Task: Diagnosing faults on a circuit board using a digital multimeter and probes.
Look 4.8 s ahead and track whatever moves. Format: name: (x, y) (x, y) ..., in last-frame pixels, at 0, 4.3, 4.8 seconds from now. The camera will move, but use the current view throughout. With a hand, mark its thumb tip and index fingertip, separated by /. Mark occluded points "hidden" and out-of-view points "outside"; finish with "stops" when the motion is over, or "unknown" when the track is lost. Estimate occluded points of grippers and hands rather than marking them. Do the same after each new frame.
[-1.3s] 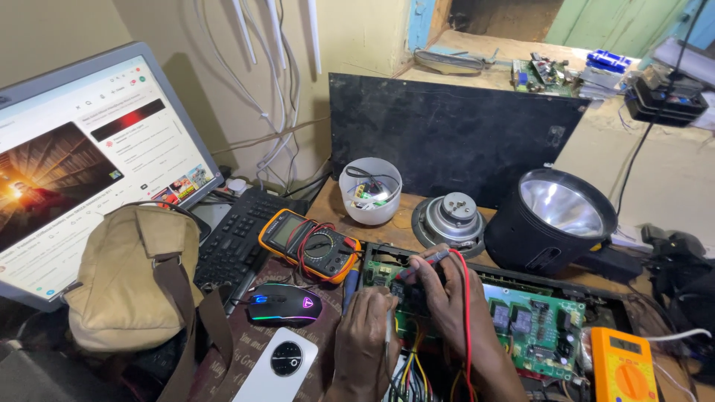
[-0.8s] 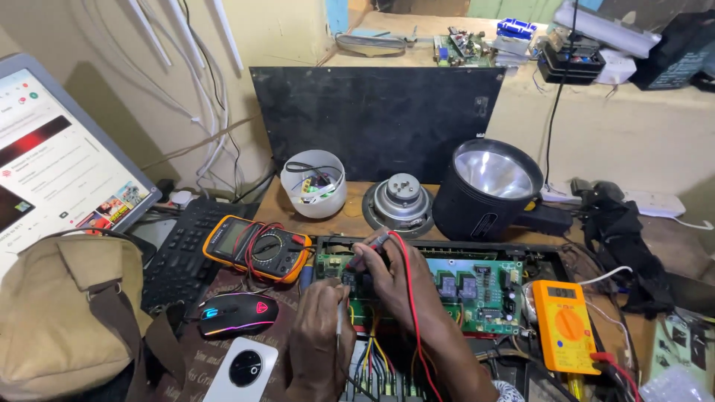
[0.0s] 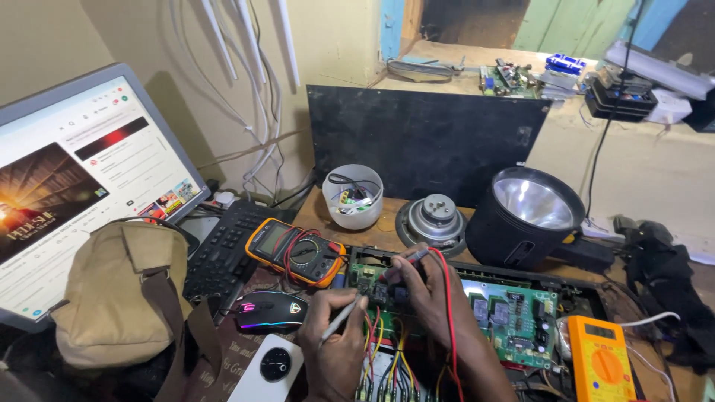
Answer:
green relay circuit board: (456, 304) (471, 328) (470, 307)
left hand: (362, 299)/(356, 301) (486, 347)/(484, 314) (484, 334)/(514, 292)

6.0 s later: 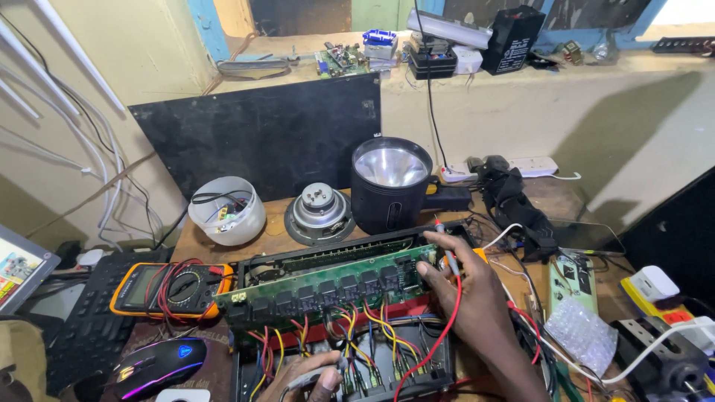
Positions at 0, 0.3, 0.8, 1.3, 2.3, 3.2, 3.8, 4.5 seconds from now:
red-lead multimeter probe: (448, 250) (443, 257) (445, 256) (446, 259) (435, 263) (442, 287) (433, 311) (426, 321)
grey multimeter probe with black lead: (309, 375) (308, 370) (300, 366) (304, 365) (307, 364) (302, 340) stops
left hand: (335, 365)/(342, 351) (329, 361)/(337, 352) (325, 358)/(330, 348) (324, 358)/(330, 347) (327, 357)/(334, 348) (318, 336)/(321, 329) stops
right hand: (420, 265)/(422, 238) (417, 256)/(424, 234) (419, 254)/(422, 238) (419, 261)/(422, 239) (400, 282)/(424, 239) (438, 280)/(426, 267) (422, 311)/(412, 300) (419, 318)/(409, 305)

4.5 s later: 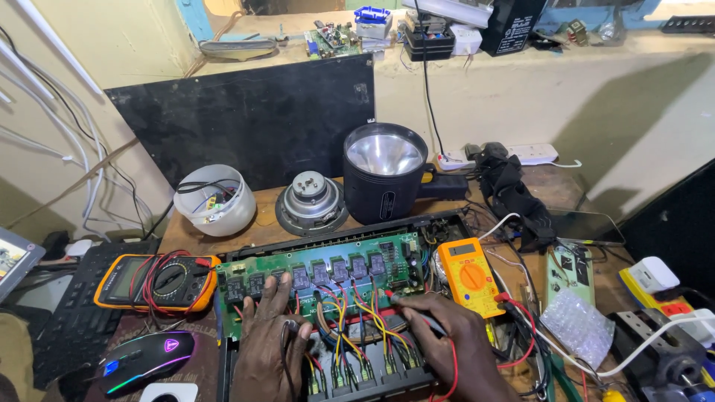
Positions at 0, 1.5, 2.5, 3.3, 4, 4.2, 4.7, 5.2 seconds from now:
grey multimeter probe with black lead: (290, 328) (292, 330) (291, 330) (293, 329) (295, 330) (294, 329) (360, 306) (367, 298)
left hand: (305, 328)/(308, 324) (307, 330)/(310, 323) (308, 331)/(310, 323) (308, 329)/(310, 322) (309, 329)/(311, 322) (311, 331)/(312, 324) (379, 301)/(377, 284) (384, 290)/(381, 284)

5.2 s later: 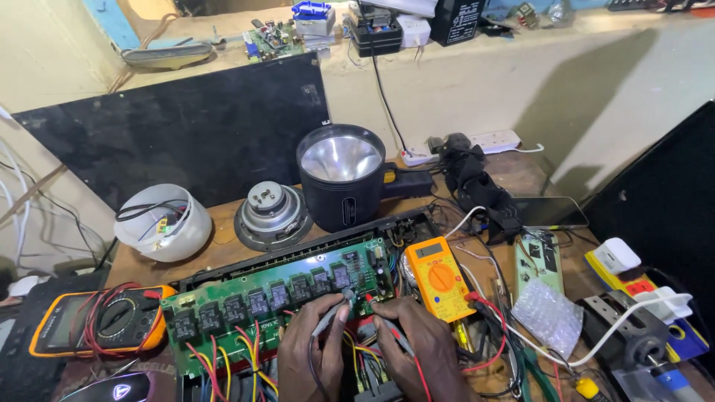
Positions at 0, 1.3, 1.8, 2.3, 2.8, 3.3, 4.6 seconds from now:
red-lead multimeter probe: (390, 325) (377, 317) (368, 312) stops
grey multimeter probe with black lead: (328, 318) (326, 302) (327, 297) (327, 296) (329, 300) stops
left hand: (345, 308)/(344, 300) (344, 295)/(350, 292) (342, 288)/(346, 294) (341, 287)/(344, 294) (341, 291)/(343, 297) stops
right hand: (376, 319)/(375, 312) (369, 335)/(360, 318) (362, 340)/(364, 331) (385, 354)/(365, 331) (382, 351)/(361, 327) (374, 342)/(361, 326) (376, 341)/(361, 323)

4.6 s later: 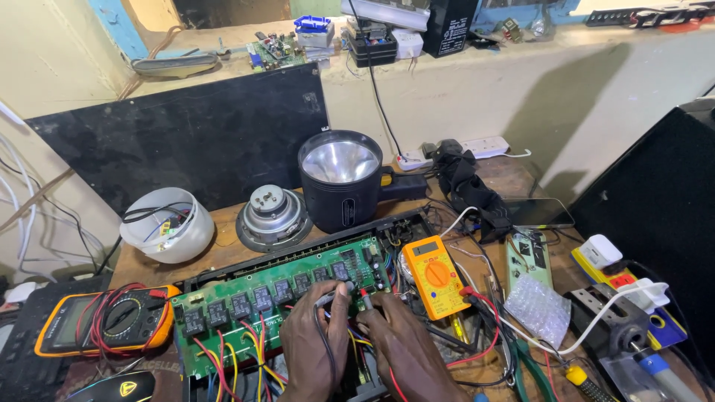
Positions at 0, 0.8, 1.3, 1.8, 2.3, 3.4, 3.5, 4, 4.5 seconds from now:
right hand: (374, 333)/(360, 317) (362, 329)/(354, 315) (366, 330)/(356, 318) (370, 329)/(355, 313) (371, 331)/(355, 314) (359, 324)/(351, 313) stops

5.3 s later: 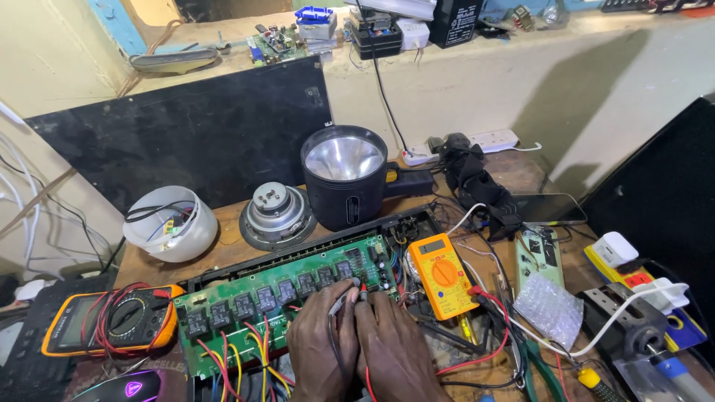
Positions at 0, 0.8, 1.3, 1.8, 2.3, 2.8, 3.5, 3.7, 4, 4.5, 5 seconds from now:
red-lead multimeter probe: (364, 298) (365, 297) (365, 296) (365, 294) (365, 294) (366, 295) (431, 301) (427, 307) (411, 311) (396, 329) (401, 330)
grey multimeter probe with black lead: (340, 301) (339, 300) (339, 300) (340, 298) (339, 298) (337, 299) (317, 302) (277, 335) (225, 373) (327, 318) (334, 310)
left hand: (354, 296)/(354, 282) (352, 295)/(353, 283) (352, 295)/(354, 283) (354, 293)/(353, 279) (354, 292)/(354, 279) (350, 293)/(351, 281) (327, 295)/(333, 288) (290, 321)/(301, 315) (241, 354)/(252, 347) (343, 309)/(341, 305) (347, 303)/(347, 297)
right hand: (363, 332)/(356, 309) (361, 328)/(357, 311) (360, 321)/(358, 315) (360, 320)/(356, 310) (359, 320)/(357, 308) (361, 320)/(358, 309) (411, 292)/(405, 280) (404, 295)/(396, 288) (390, 302)/(384, 296) (381, 325)/(376, 311) (382, 324)/(378, 310)

